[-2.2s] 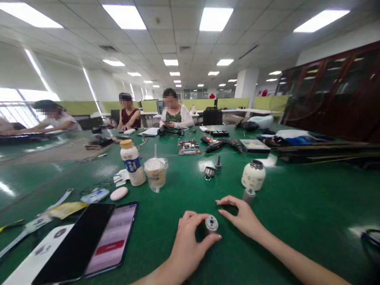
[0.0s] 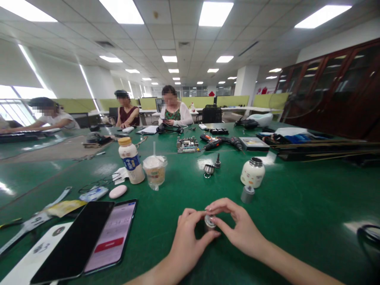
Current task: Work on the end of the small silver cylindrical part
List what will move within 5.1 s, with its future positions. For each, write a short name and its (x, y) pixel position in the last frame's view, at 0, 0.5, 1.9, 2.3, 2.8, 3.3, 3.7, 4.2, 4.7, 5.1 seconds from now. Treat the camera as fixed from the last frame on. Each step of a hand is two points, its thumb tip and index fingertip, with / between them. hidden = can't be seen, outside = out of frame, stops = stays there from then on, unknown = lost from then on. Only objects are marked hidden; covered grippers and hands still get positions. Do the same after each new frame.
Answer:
tiny dark metal ring: (211, 217) (211, 217) (211, 217) (211, 217) (212, 213) (212, 209) (213, 207) hidden hidden hidden
right hand: (212, 218)/(209, 212) (212, 218)/(208, 212) (214, 217)/(204, 211) (214, 214)/(206, 206) (215, 213)/(207, 218) (209, 219)/(204, 218) (216, 209)/(213, 204) (212, 210)/(208, 206) (210, 214)/(208, 210) (210, 219)/(207, 209)

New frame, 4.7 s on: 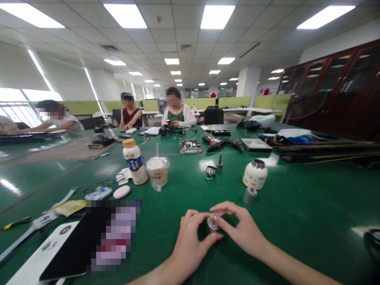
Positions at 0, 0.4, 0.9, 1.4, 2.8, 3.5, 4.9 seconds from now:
left hand: (219, 235)/(215, 220) (217, 234)/(216, 219) (220, 236)/(214, 219) (219, 235)/(215, 216) (220, 235)/(216, 219) (219, 235)/(216, 219) (211, 231)/(216, 215)
right hand: (213, 215)/(211, 212) (213, 220)/(210, 210) (222, 209)/(219, 205) (215, 218)/(211, 216) (222, 207)/(220, 207) (218, 216)/(221, 210) (222, 232)/(206, 220)

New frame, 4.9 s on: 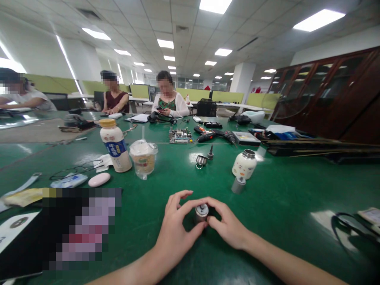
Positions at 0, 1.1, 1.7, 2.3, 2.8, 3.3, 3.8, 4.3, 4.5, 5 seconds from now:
left hand: (198, 220)/(204, 203) (185, 204)/(190, 200) (197, 207)/(203, 202) (203, 215)/(205, 195) (199, 209)/(203, 186) (190, 198)/(189, 186) (201, 208)/(201, 189) (198, 207)/(201, 185) (199, 211)/(203, 192) (186, 207)/(187, 189)
right hand: (209, 220)/(193, 208) (196, 224)/(190, 207) (194, 225)/(192, 216) (196, 226)/(194, 219) (196, 225)/(193, 218) (195, 226)/(192, 214) (196, 226)/(194, 218) (195, 227)/(194, 219) (195, 226)/(194, 218) (196, 226)/(193, 215)

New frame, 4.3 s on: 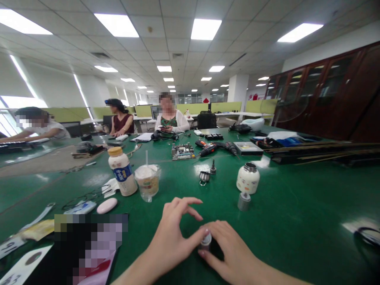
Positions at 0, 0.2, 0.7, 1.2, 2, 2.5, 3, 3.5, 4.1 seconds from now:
left hand: (203, 231)/(203, 207) (204, 235)/(206, 214) (192, 230)/(192, 211) (205, 231)/(203, 211) (201, 236)/(205, 211) (188, 222)/(189, 207) (189, 224)/(200, 207) (200, 224)/(203, 216) (203, 241)/(210, 206)

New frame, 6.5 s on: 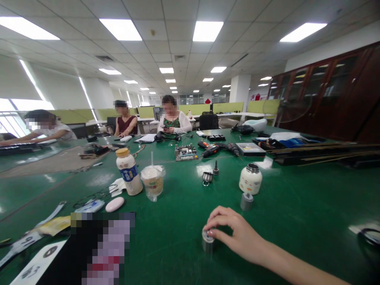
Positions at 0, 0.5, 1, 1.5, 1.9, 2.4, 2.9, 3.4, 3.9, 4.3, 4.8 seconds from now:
tiny dark metal ring: (206, 230) (201, 227) (197, 225) (203, 228) (209, 230) (209, 230) (202, 227) (195, 223) (198, 229) (196, 227) (195, 225)
right hand: (207, 231)/(205, 233) (214, 245)/(206, 229) (214, 254)/(205, 233) stops

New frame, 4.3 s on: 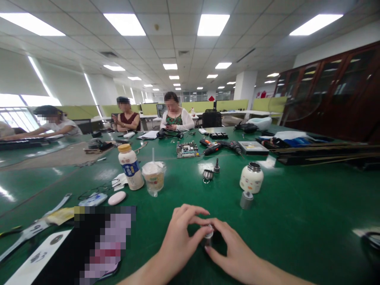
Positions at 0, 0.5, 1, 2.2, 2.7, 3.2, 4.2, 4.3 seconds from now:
tiny dark metal ring: (195, 223) (193, 221) (192, 219) hidden hidden hidden hidden (202, 206)
left hand: (208, 228)/(209, 217) (207, 227)/(207, 209) (190, 217)/(190, 204) (205, 228)/(207, 206) (207, 228)/(206, 202) (193, 220)/(193, 202) (206, 222)/(204, 199) (199, 214)/(196, 197)

